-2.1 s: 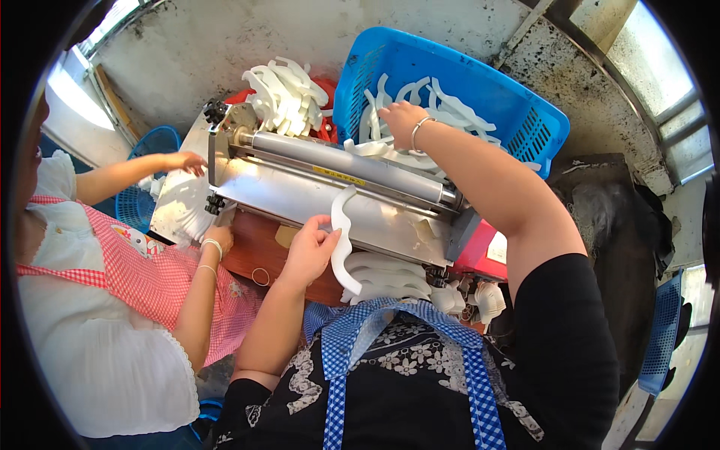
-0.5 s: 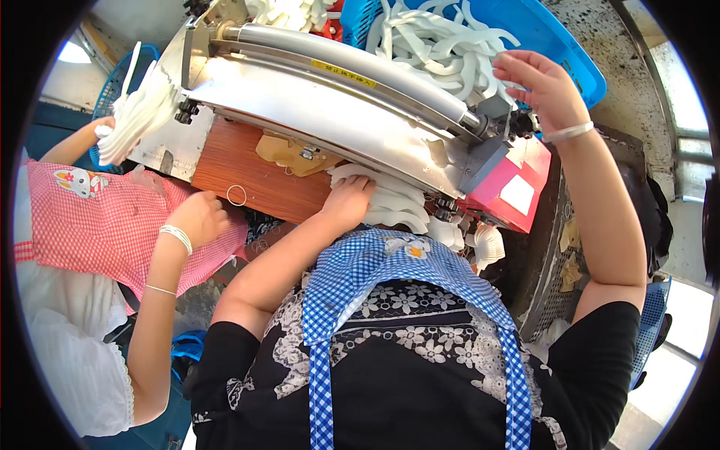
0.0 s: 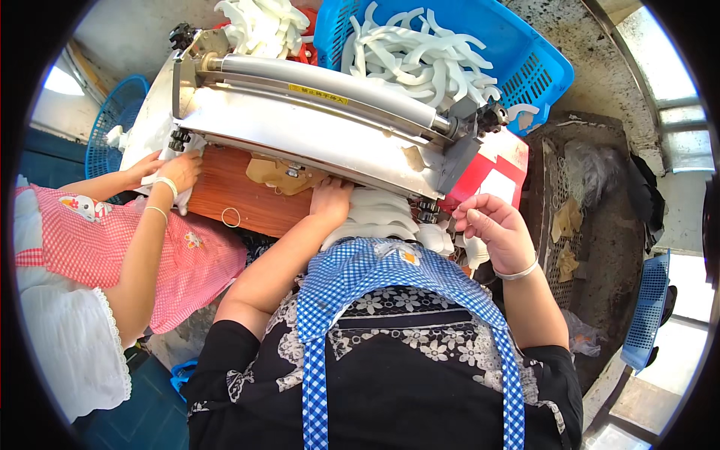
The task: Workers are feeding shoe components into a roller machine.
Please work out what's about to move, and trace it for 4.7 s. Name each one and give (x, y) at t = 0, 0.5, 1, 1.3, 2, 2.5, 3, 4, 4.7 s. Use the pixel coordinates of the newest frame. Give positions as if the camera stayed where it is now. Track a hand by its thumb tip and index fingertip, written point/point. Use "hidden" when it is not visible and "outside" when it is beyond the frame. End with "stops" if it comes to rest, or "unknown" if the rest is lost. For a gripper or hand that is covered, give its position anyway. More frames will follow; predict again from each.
bunch of white foam strips: (377, 202) (348, 170) (347, 180) (343, 179) (304, 154) (310, 170) (301, 175) (348, 86) hidden
white curved foam strip: hidden hidden hidden hidden hidden (356, 182) (332, 173) (396, 108) hidden
left hand: (350, 202)/(348, 185) (329, 208)/(334, 193) (344, 196)/(339, 177) (338, 184)/(331, 169) (313, 153)/(297, 134) (310, 173)/(299, 153) (297, 168)/(291, 152) (289, 230)/(284, 223) (336, 210)/(332, 200)
right hand: (471, 214)/(465, 208) (393, 240)/(387, 215) (357, 188)/(352, 184) (356, 182)/(352, 189) (369, 170)/(361, 182) (357, 179)/(352, 184) (331, 165)/(329, 177) (372, 96)/(333, 74) (432, 117)/(431, 111)

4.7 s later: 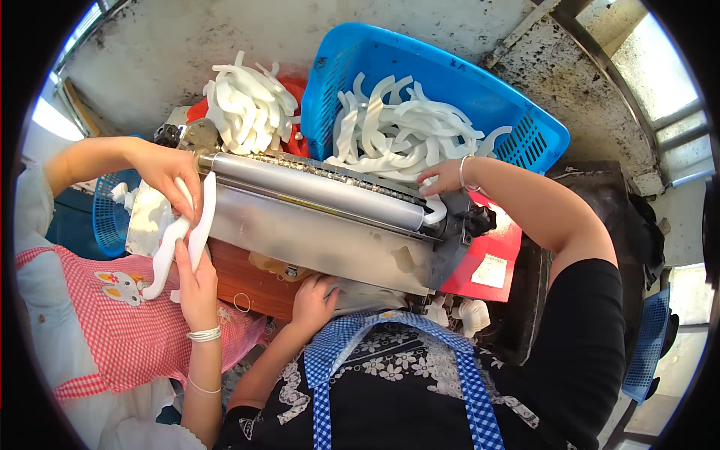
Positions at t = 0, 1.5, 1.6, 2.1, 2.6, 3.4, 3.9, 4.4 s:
bunch of white foam strips: (362, 296) (362, 275) (348, 273) (336, 262) (321, 235) (302, 278) (304, 265) (332, 256)
white curved foam strip: hidden hidden hidden hidden (355, 240) (357, 158) (407, 91) hidden
left hand: (339, 287)/(335, 277) (349, 291)/(350, 270) (347, 289)/(346, 268) (336, 281)/(331, 268) (327, 242)/(325, 232) (315, 297)/(308, 285) (314, 281)/(309, 268) (336, 268)/(335, 255)
right hand: (428, 196)/(428, 186) (380, 296)/(380, 274) (363, 289)/(362, 278) (354, 262)/(352, 257) (360, 223)/(355, 233) (379, 140)/(365, 122) (383, 103)/(374, 94) (345, 275)/(345, 276)

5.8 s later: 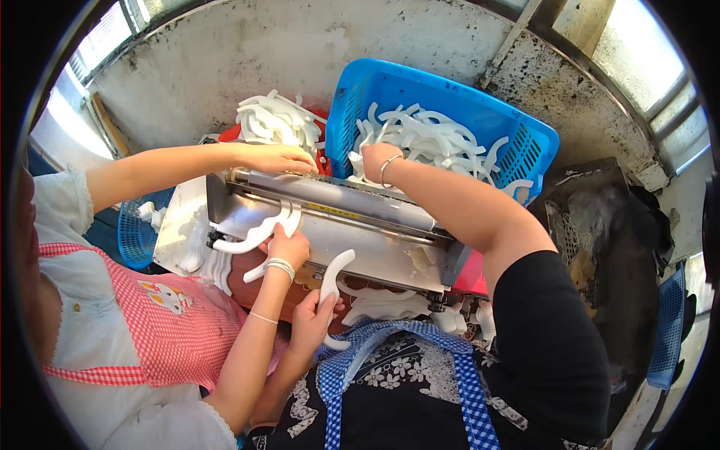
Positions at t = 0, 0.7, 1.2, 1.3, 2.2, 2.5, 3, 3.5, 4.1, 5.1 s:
bunch of white foam strips: (331, 292) (345, 264) (364, 188) (387, 157) hidden hidden hidden hidden hidden hidden
bunch of white foam strips: (385, 306) (385, 306) (385, 306) (385, 306) (391, 312) (361, 279) (362, 273) (345, 245) (315, 267) (341, 295)
white curved foam strip: hidden hidden hidden hidden hidden hidden hidden (375, 264) (353, 151) hidden
left hand: (331, 295)/(337, 298) (354, 258)/(343, 246) (352, 290)/(352, 282) (355, 308)/(355, 300) (369, 317)/(376, 299) (369, 296)/(364, 270) (366, 292)/(355, 283) (350, 251)/(347, 247) (326, 275)/(308, 258) (347, 268)/(342, 260)
right hand: (373, 165)/(373, 159) (383, 195)/(381, 181) (370, 153)/(372, 150) (401, 129)/(404, 124) (509, 198)/(517, 182) (377, 287)/(374, 272) (361, 282)/(362, 275) (368, 246)/(364, 255) (355, 177)/(361, 167) (385, 289)/(382, 297)

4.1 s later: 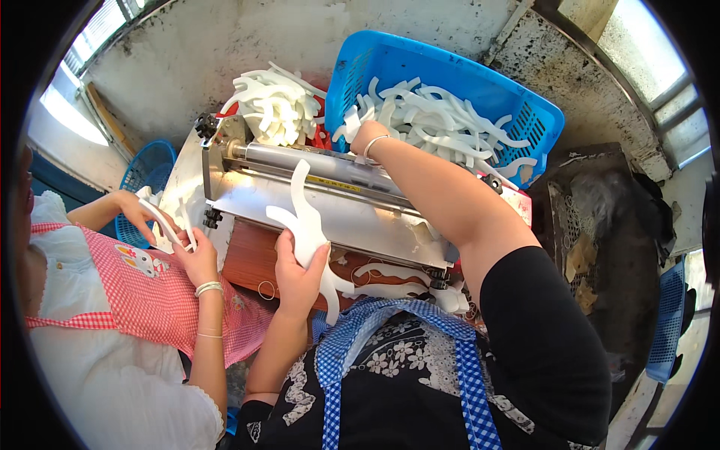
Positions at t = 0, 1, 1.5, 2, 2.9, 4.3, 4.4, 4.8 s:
bunch of white foam strips: (309, 234) (336, 267) (356, 197) (372, 95) hidden hidden hidden hidden
white curved foam strip: hidden (379, 268) (368, 249) (380, 238) hidden hidden hidden hidden
bunch of white foam strips: hidden hidden hidden hidden (390, 285) (364, 241) stops
left hand: (321, 244)/(303, 226) (344, 239)/(339, 231) (351, 206)/(339, 190) (385, 266)/(384, 246) (350, 302)/(348, 290) (369, 271)/(364, 258) (362, 265)/(360, 251) (357, 253)/(351, 240)
right hand: (355, 150)/(362, 140) (384, 262)/(380, 271) (382, 158)/(402, 157) (370, 105)/(379, 90) (472, 84)/(476, 72) (377, 254)/(374, 239) (378, 248)/(373, 237) (371, 250)/(364, 250)

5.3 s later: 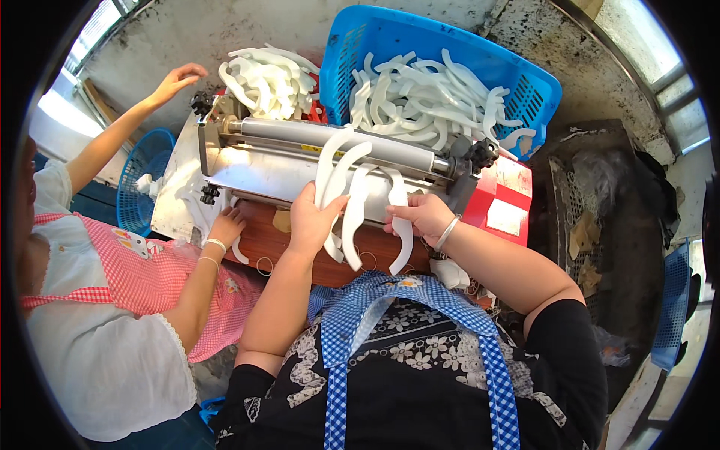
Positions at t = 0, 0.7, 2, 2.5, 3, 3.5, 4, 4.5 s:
bunch of white foam strips: (334, 186) (293, 170) (343, 222) (351, 210) hidden hidden hidden hidden
white curved foam strip: (401, 219) (387, 117) hidden hidden hidden hidden hidden hidden
left hand: (346, 195)/(339, 191) (294, 175)/(298, 168) (335, 214)/(326, 208) (344, 190)/(337, 182) (342, 218)/(339, 208) (315, 269)/(313, 265) (348, 264)/(348, 260) (389, 164)/(380, 148)
right hand: (390, 207)/(390, 211) (383, 114)/(405, 116) (356, 220)/(363, 224) (356, 194)/(363, 191) (348, 134)/(356, 127) (494, 101)/(493, 78) (532, 313)/(536, 317) (500, 328)/(499, 331)

